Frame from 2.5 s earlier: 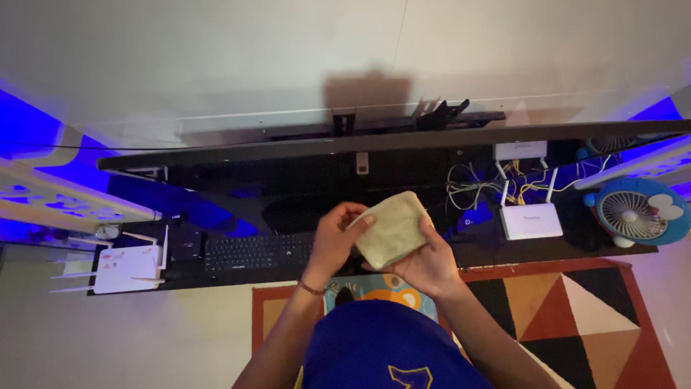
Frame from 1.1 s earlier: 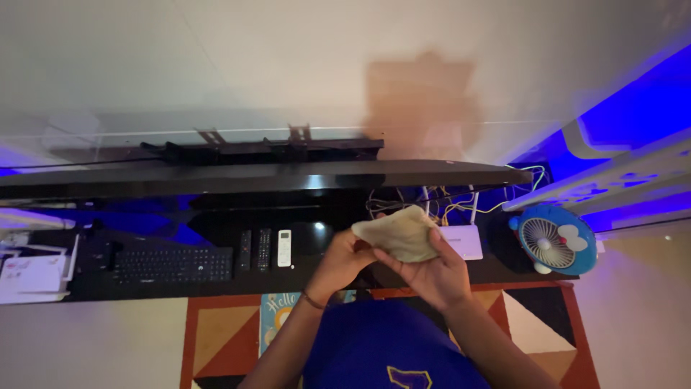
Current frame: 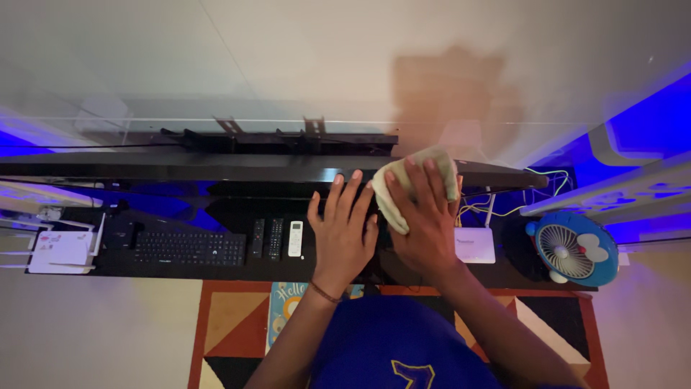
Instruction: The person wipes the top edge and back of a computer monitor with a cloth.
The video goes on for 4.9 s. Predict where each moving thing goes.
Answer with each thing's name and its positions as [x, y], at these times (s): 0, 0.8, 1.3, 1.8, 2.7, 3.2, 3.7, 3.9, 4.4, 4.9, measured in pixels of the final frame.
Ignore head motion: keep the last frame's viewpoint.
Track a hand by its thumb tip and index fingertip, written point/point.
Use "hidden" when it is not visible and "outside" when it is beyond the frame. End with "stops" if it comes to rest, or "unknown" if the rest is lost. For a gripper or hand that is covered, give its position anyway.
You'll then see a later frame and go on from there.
light green cloth: [415, 186] [439, 180] [490, 187] [418, 183] [441, 183] [492, 190] [425, 186] [464, 190] [468, 185] [489, 190]
right hand: [390, 215]/[387, 177] [409, 197]/[409, 166] [469, 203]/[470, 175] [400, 216]/[394, 182] [414, 207]/[416, 172] [468, 210]/[469, 187] [408, 218]/[403, 185] [441, 213]/[441, 187] [441, 204]/[445, 176] [466, 206]/[463, 185]

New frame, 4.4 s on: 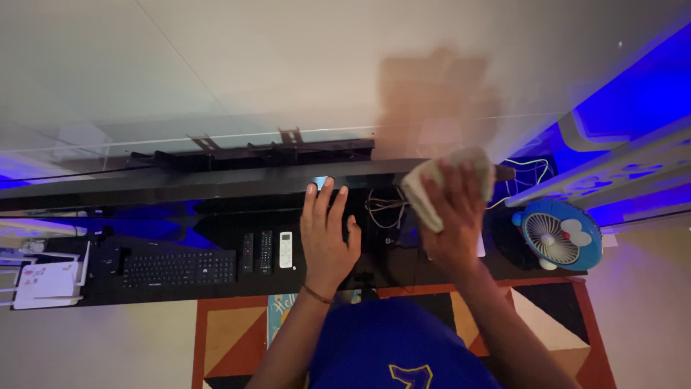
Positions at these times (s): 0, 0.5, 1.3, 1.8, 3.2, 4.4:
light green cloth: [447, 184] [467, 187] [401, 188] [473, 183] [415, 188] [392, 188]
right hand: [422, 204]/[424, 177] [447, 204]/[442, 184] [387, 221]/[370, 197] [439, 200]/[451, 168] [403, 217]/[384, 190] [379, 223]/[365, 190]

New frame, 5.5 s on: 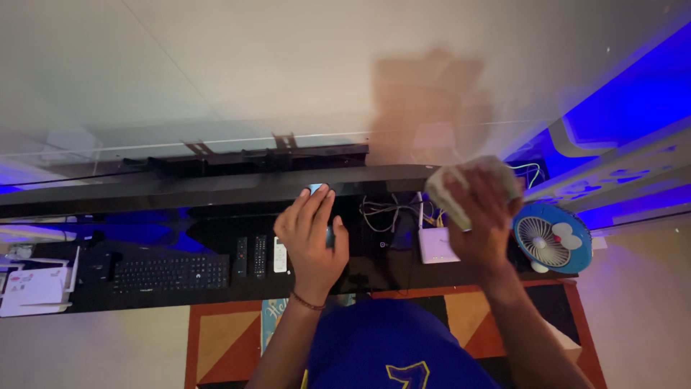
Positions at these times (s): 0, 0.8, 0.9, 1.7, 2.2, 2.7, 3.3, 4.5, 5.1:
light green cloth: [471, 188] [397, 191] [422, 187] [401, 189] [421, 179] [472, 179] [473, 174] stops
left hand: [337, 217]/[331, 193] [342, 206]/[341, 193] [341, 207]/[339, 195] [387, 210]/[389, 186] [414, 193]/[415, 173] [487, 200]/[494, 174] [479, 187]/[477, 173] stops
right hand: [452, 198]/[445, 176] [385, 211]/[377, 180] [411, 203]/[401, 180] [394, 230]/[394, 184] [494, 195]/[498, 183] [499, 191]/[498, 182] [479, 193]/[473, 181] [474, 194]/[466, 181] [470, 192]/[469, 181]

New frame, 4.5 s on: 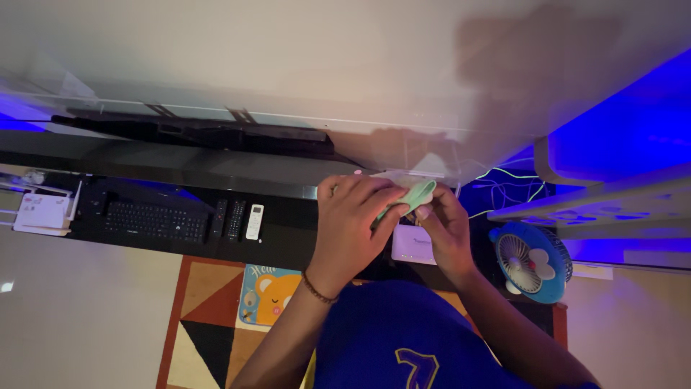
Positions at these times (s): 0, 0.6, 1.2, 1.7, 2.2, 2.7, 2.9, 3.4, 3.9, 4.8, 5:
light green cloth: [398, 192] [402, 188] [377, 184] [367, 186] [356, 192] [359, 199] [360, 199] [349, 196] [346, 196] [346, 201] [350, 201]
left hand: [405, 208]/[401, 193] [404, 203]/[401, 188] [386, 199]/[381, 186] [380, 204]/[377, 189] [390, 211]/[374, 209] [384, 217]/[383, 200] [401, 207]/[383, 199] [388, 207]/[378, 196] [383, 194]/[378, 185] [393, 215]/[387, 204] [392, 213]/[389, 202]

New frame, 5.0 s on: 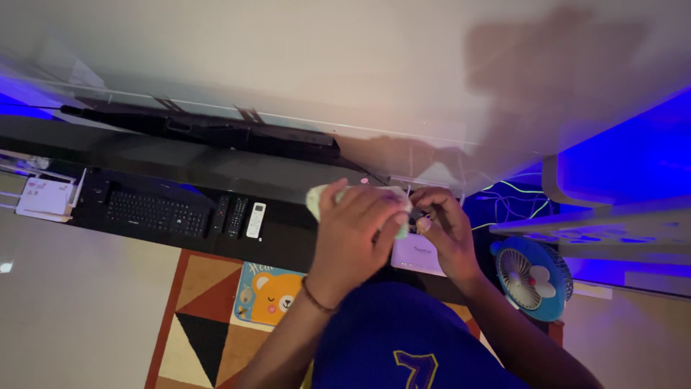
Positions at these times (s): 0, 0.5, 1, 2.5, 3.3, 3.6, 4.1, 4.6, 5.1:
light green cloth: [361, 202] [314, 195] [347, 200] [365, 210] [298, 194] [363, 207] [347, 199] [381, 207] [303, 172]
left hand: [402, 217]/[400, 206] [358, 205]/[354, 182] [375, 229]/[376, 192] [424, 211]/[412, 211] [341, 191]/[340, 192] [420, 213]/[409, 212] [346, 191]/[347, 187] [254, 170]/[262, 163] [260, 177]/[266, 170]
right hand: [421, 223]/[422, 205] [427, 223]/[426, 204] [432, 223]/[430, 204] [415, 232]/[424, 208] [442, 239]/[454, 217] [466, 247]/[452, 218] [379, 228]/[368, 185] [396, 227]/[403, 200] [282, 187]/[293, 163]

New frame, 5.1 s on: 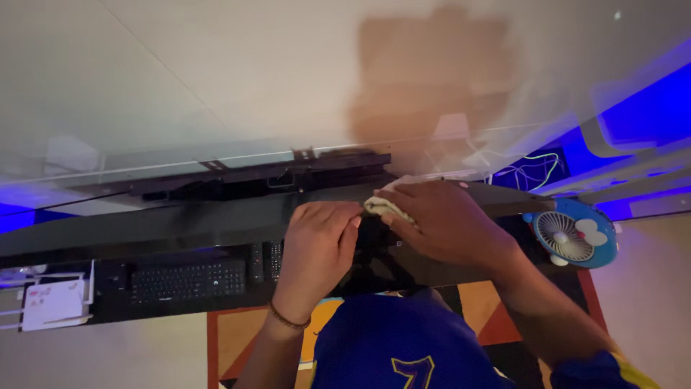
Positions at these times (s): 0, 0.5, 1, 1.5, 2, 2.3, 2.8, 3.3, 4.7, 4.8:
light green cloth: [395, 201] [434, 193] [429, 195] [381, 198] [361, 191] [383, 189] [352, 190] [350, 189] [438, 184] [419, 184]
left hand: [357, 218]/[359, 211] [341, 223]/[344, 211] [334, 215]/[334, 203] [331, 203]/[330, 194] [330, 200]/[329, 192] [327, 198]/[326, 188] [315, 202]/[315, 191] [303, 202]/[307, 182] [304, 199]/[306, 173] [303, 198]/[304, 171]
right hand: [383, 222]/[377, 195] [438, 203]/[426, 181] [439, 205]/[411, 189] [396, 210]/[365, 198] [368, 195]/[351, 183] [396, 201]/[368, 186] [359, 200]/[343, 190] [358, 193]/[339, 186] [440, 183]/[424, 175] [425, 185]/[411, 177]

